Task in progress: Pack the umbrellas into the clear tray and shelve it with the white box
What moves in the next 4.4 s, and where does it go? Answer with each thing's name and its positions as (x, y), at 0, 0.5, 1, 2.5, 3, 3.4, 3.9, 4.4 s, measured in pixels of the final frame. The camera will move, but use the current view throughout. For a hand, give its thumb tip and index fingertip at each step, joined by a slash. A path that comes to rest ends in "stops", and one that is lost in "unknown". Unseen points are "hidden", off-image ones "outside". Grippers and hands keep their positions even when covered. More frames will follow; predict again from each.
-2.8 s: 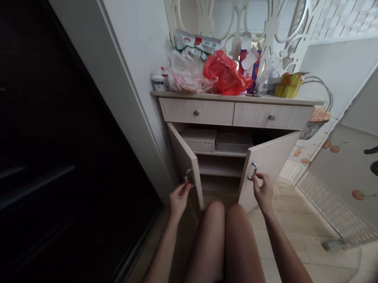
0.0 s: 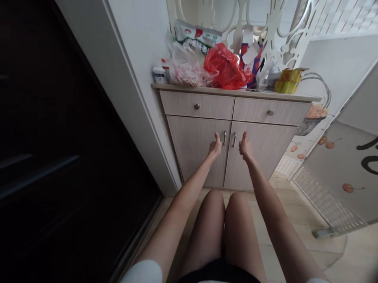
left cabinet door: (199, 153) (199, 153) (199, 153) (171, 168) (151, 173) (143, 169) stops
right cabinet door: (260, 156) (260, 156) (260, 156) (277, 174) (293, 178) (306, 181) stops
left hand: (216, 134)/(221, 149) (218, 132)/(224, 146) (226, 139)/(225, 139) (158, 177)/(157, 178) (125, 176)/(121, 183) (109, 189)/(102, 184) (222, 139)/(223, 141) (222, 140)/(221, 143)

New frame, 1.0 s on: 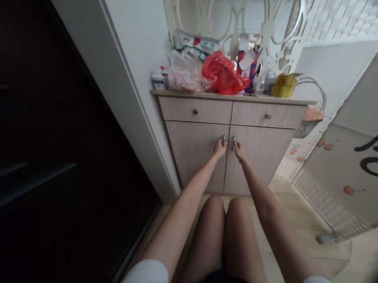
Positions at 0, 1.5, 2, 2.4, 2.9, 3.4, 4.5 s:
left cabinet door: (198, 157) (170, 174) (150, 179) (141, 175) stops
right cabinet door: (259, 160) (278, 177) (292, 180) (305, 182) stops
clear plastic tray: (230, 139) (230, 139) (230, 139) (230, 139) (233, 140) (234, 141) (229, 193)
left hand: (225, 142)/(224, 143) (157, 184)/(156, 184) (123, 183)/(119, 190) (106, 197)/(100, 192) (221, 143)/(222, 145) (221, 144)/(220, 147) (206, 201)/(208, 198)
right hand: (235, 140)/(233, 144) (290, 192)/(287, 191) unknown

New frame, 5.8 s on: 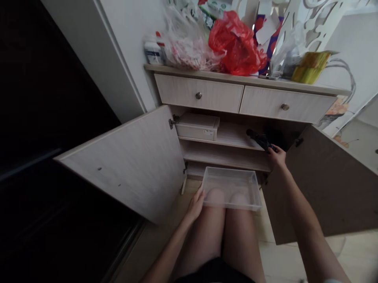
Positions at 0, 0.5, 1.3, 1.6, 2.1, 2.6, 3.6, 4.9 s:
plaid folded umbrella: (260, 141) (235, 186) (231, 180) stops
navy folded umbrella: (274, 140) (274, 140) (274, 140) (271, 137) (272, 141) (261, 151) (229, 191) (238, 189)
black folded umbrella: (278, 138) (278, 138) (278, 138) (278, 138) (278, 138) (278, 138) (278, 138) (259, 157)
right hand: (268, 148)/(270, 146) (254, 189)/(250, 183) (264, 149)/(268, 145) (269, 146)/(270, 144) (268, 149)/(275, 146) (270, 159)/(271, 156) (247, 195)/(242, 188) (272, 168)/(272, 164)

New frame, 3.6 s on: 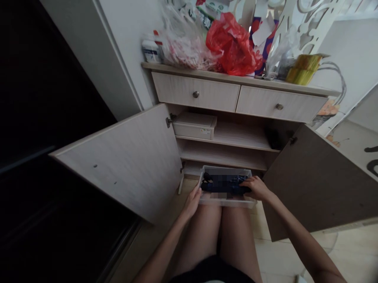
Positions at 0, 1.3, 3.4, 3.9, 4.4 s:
white box: (195, 126) (195, 126) (205, 129) (209, 130) (192, 138)
navy folded umbrella: (225, 187) (234, 184) stops
black folded umbrella: (273, 138) (255, 155) hidden (236, 194) (236, 194)
left hand: (201, 187)/(203, 182) (202, 187)/(204, 183) (220, 134)/(222, 129) (193, 124)/(192, 131) (168, 138)/(167, 140)
right hand: (243, 192)/(238, 185) (268, 165)/(268, 162) (254, 185)/(246, 182) (253, 184)/(246, 182) (260, 188)/(255, 187)

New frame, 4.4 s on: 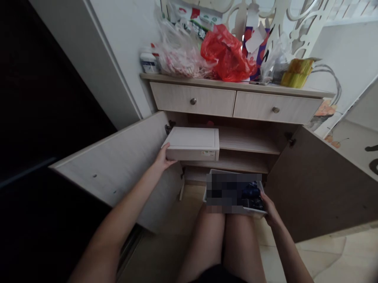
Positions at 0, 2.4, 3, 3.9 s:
white box: (192, 144) (228, 140) (228, 134) (229, 129)
left hand: (168, 145)/(166, 147) (211, 136)/(210, 140) (213, 144)/(210, 144) (215, 134)/(214, 134)
right hand: (261, 192)/(256, 191) (257, 131)/(245, 133) (246, 142)/(247, 144) (244, 133)/(245, 134)

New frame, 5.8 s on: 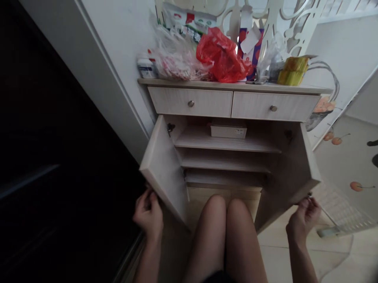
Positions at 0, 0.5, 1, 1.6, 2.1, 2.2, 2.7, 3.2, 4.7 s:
right cabinet door: (288, 175) (265, 161) (262, 156) stops
right hand: (305, 201)/(307, 197) (247, 164)/(247, 164) (233, 146)/(232, 147) (232, 141)/(231, 142) (231, 140)/(231, 140) (231, 140)/(231, 140) (232, 140)/(231, 140) (231, 139)/(232, 140) (231, 139)/(234, 137)

